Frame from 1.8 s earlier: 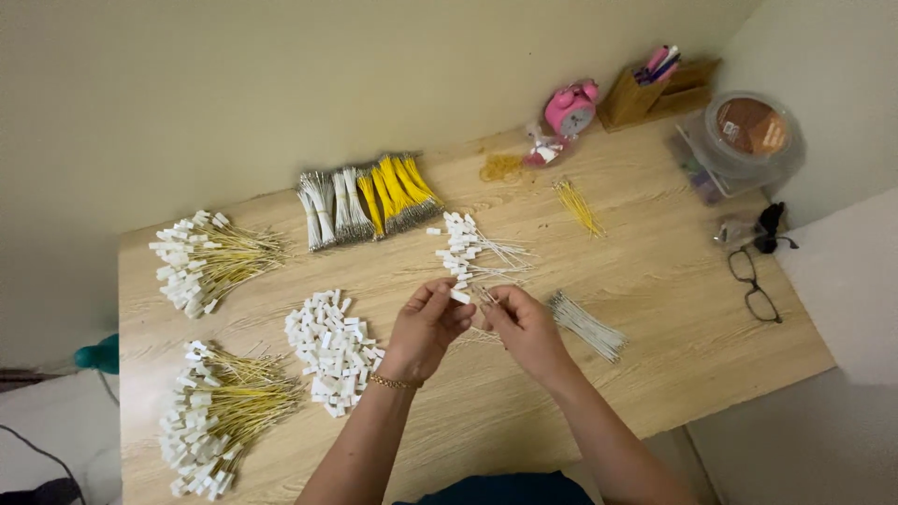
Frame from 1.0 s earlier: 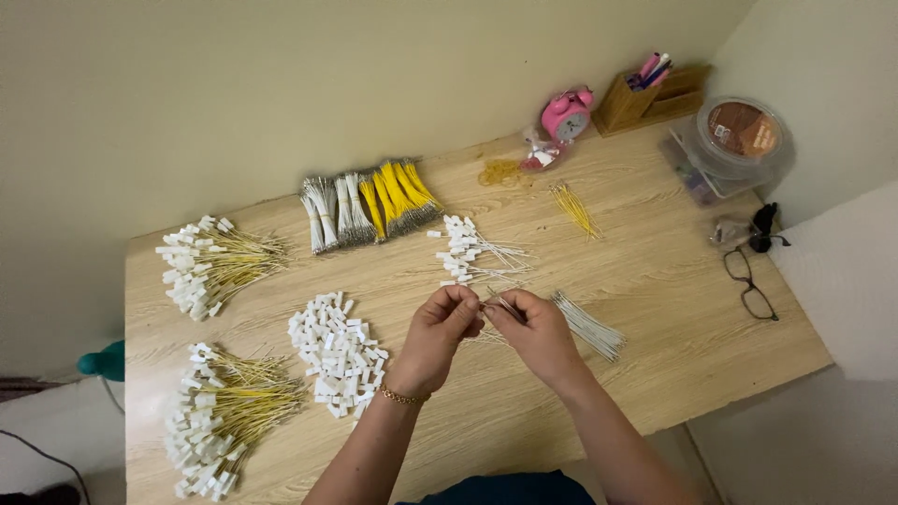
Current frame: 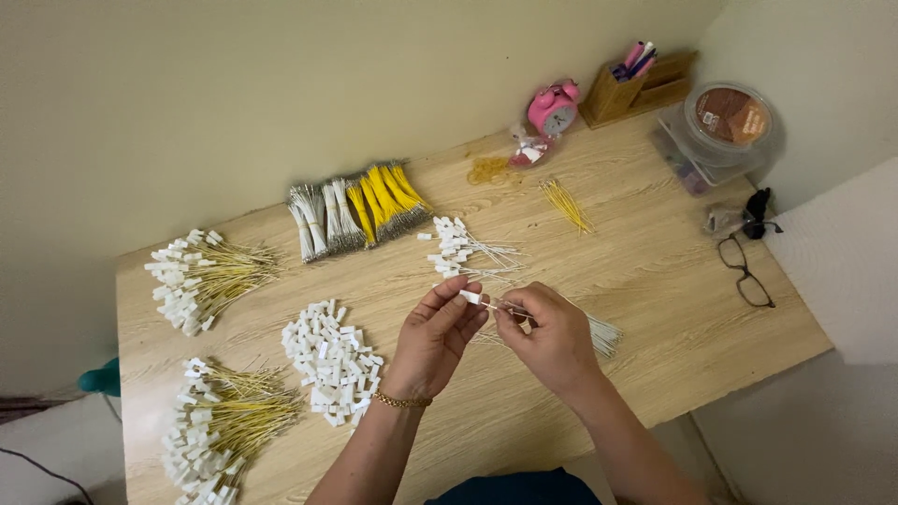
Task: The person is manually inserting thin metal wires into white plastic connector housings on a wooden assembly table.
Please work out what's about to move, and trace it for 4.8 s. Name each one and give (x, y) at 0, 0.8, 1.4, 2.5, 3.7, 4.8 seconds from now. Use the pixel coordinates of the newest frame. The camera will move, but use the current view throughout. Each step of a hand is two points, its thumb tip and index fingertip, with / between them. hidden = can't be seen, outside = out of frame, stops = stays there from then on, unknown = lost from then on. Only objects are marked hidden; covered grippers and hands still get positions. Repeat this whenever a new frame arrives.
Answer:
small bunch of thin white wires: (515, 311) (485, 309) (467, 324) (524, 297) (494, 322) (469, 321)
white plastic connector housing: (470, 296) (462, 309) (451, 322) hidden hidden hidden
left hand: (462, 298)/(465, 278) (457, 309)/(457, 294) (349, 316)/(344, 315) (484, 298)/(485, 289) (446, 312)/(453, 287) (437, 312)/(436, 297)
right hand: (499, 312)/(501, 309) (475, 316)/(476, 314) (467, 327)/(463, 326) (502, 308)/(499, 301) (481, 324)/(483, 320) (464, 324)/(465, 320)

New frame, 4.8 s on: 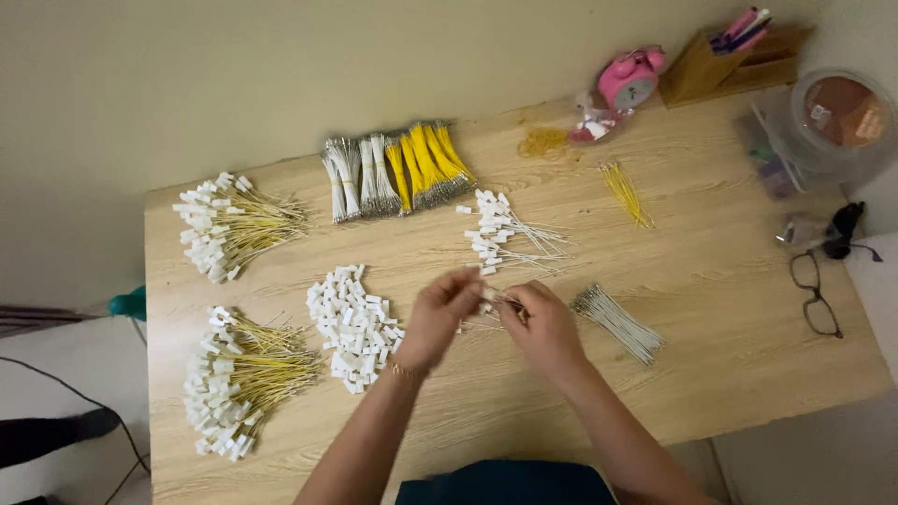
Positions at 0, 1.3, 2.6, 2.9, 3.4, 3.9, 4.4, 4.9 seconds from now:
small bunch of thin white wires: (511, 303) (513, 299) (528, 318) (521, 309) (500, 307) (489, 314) (507, 310) (523, 311)
left hand: (478, 290)/(477, 273) (485, 296)/(490, 285) (482, 315)/(486, 295) (483, 311)/(487, 295) (478, 309)/(479, 295) (384, 305)/(382, 305) (385, 311)/(386, 306) (422, 272)/(432, 253)
right hand: (505, 306)/(506, 302) (504, 309)/(497, 301) (517, 327)/(515, 321) (515, 314)/(518, 314) (496, 316)/(494, 315) (489, 320)/(483, 313) (504, 320)/(500, 313) (501, 317)/(501, 309)

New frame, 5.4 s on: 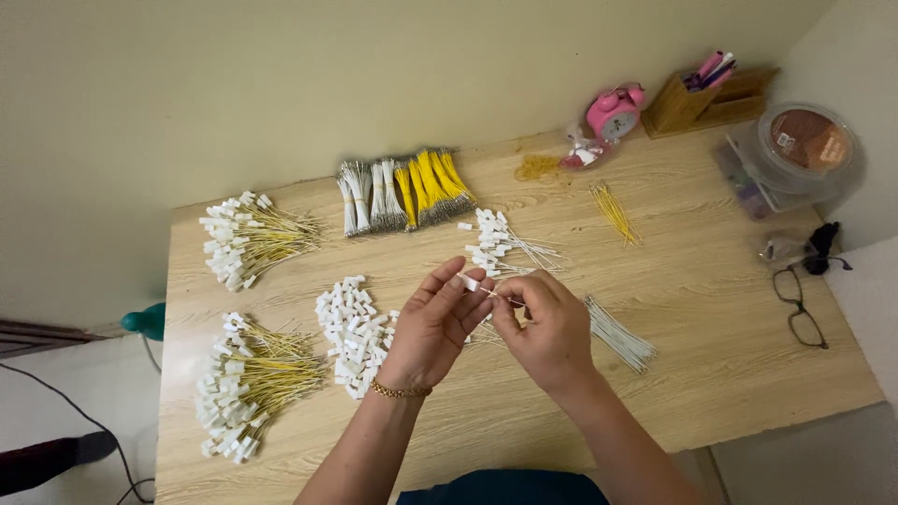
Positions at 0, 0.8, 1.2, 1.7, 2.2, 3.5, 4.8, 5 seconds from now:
small bunch of thin white wires: hidden hidden hidden hidden hidden (586, 281) (515, 306) (517, 303)
white plastic connector housing: (469, 282) (473, 288) (474, 295) (480, 315) (483, 317) hidden hidden hidden
white plastic connector housing: hidden hidden hidden hidden hidden (499, 293) (484, 304) (482, 302)
left hand: (454, 279)/(460, 265) (464, 285)/(468, 272) (467, 293)/(469, 282) (418, 318)/(411, 301) (404, 315)/(399, 316) (490, 292)/(496, 283) (470, 298)/(483, 295) (467, 297)/(476, 295)
right hand: (497, 295)/(498, 293) (497, 297)/(499, 295) (493, 300)/(491, 302) (487, 327)/(483, 321) (592, 314)/(597, 307) (559, 291)/(557, 287) (507, 315)/(501, 304) (506, 317)/(506, 311)

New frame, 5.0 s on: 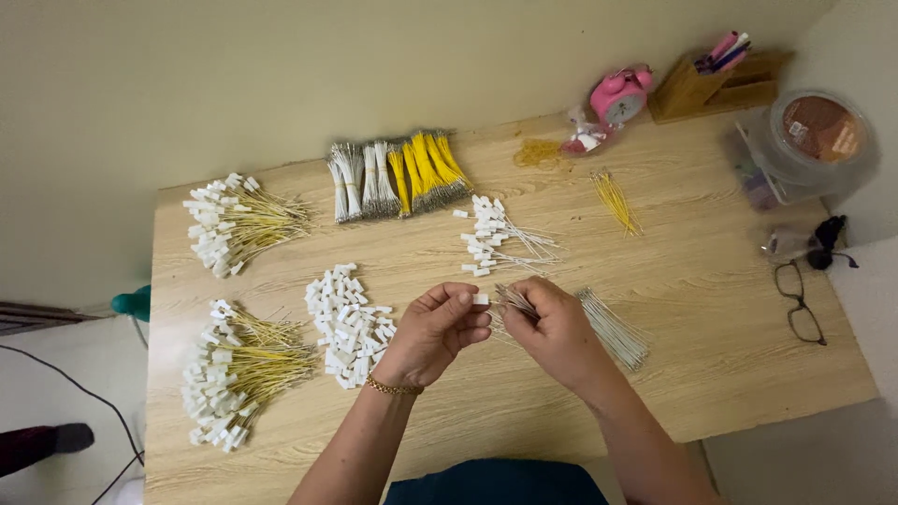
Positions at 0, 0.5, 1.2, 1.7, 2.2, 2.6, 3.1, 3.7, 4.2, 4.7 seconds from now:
small bunch of thin white wires: (516, 302) (495, 319) (491, 305) (508, 304) (530, 298) (531, 298) (524, 304) (512, 306) (501, 303) (536, 287)
white plastic connector housing: hidden hidden hidden hidden hidden hidden (474, 290) (480, 295) (476, 300) (454, 303)
left hand: (464, 293)/(473, 291) (469, 310)/(469, 309) (392, 319)/(389, 318) (480, 297)/(482, 290) (492, 293)/(500, 291) (490, 293)/(497, 293) (458, 278)/(470, 276) (465, 285)/(472, 284) (463, 288)/(470, 290) (465, 311)/(462, 310)
right hand: (505, 316)/(505, 309) (490, 327)/(491, 323) (489, 313)/(488, 306) (495, 317)/(493, 309) (506, 313)/(508, 302) (506, 306)/(510, 295) (504, 310)/(502, 312) (500, 308)/(499, 307) (490, 310)/(492, 307) (532, 294)/(525, 290)

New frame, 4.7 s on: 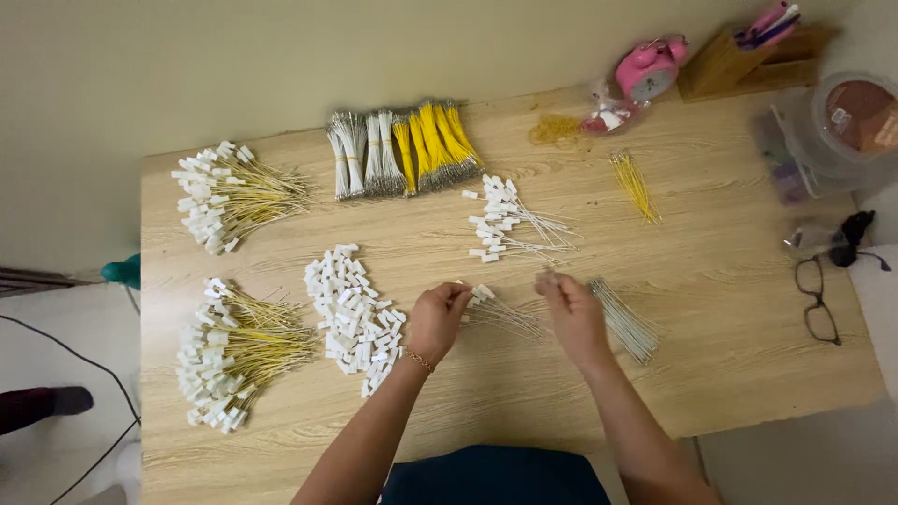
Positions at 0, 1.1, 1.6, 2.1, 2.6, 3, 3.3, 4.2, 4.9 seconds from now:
small bunch of thin white wires: (551, 278) (542, 309) (544, 308) (544, 305) (533, 306) (540, 298) (529, 298) (515, 278) (548, 287)
left hand: (472, 297)/(470, 295) (445, 280)/(456, 274) (501, 296)/(506, 293) (475, 284)/(486, 268) (483, 289)/(494, 271) (495, 289)/(503, 274) (494, 290)/(501, 277) (386, 301)/(385, 298) (496, 281)/(510, 266)
right hand: (548, 284)/(540, 280) (516, 305)/(518, 301) (516, 314)/(517, 305) (526, 313)/(530, 307) (522, 314)/(523, 308) (528, 306)/(532, 302) (522, 305)/(526, 302) (512, 290)/(505, 282) (533, 294)/(527, 288)

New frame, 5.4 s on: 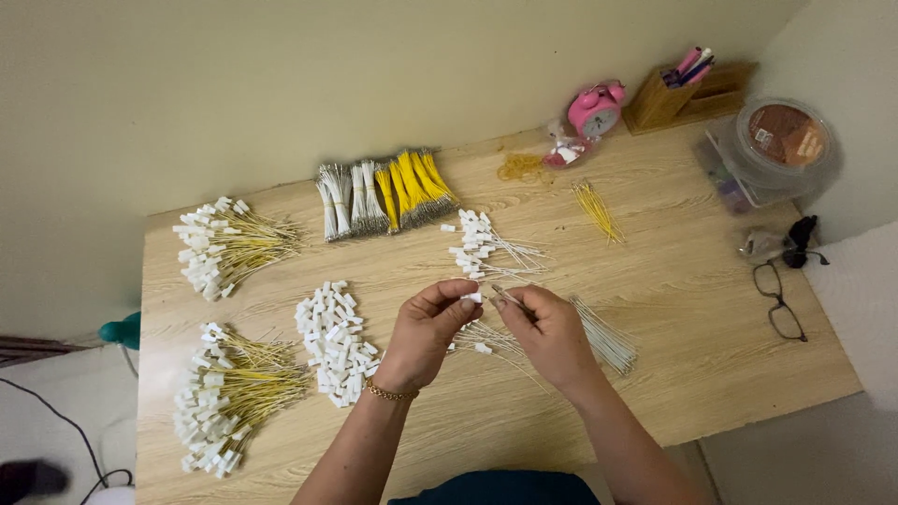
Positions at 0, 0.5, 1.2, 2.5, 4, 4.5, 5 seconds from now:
small bunch of thin white wires: (511, 300) (505, 304) (502, 299) (480, 319) (482, 316) (476, 313) (505, 312)
left hand: (471, 305)/(471, 287) (468, 306)/(468, 285) (470, 303)/(471, 286) (355, 308)/(343, 305) (453, 329)/(454, 306) (451, 324)/(456, 308) (449, 322)/(449, 311)
right hand: (502, 305)/(496, 305) (500, 314)/(494, 317) (500, 304)/(497, 300) (475, 328)/(470, 328) (471, 329)/(470, 324) (468, 325)/(467, 320) (500, 319)/(495, 311)

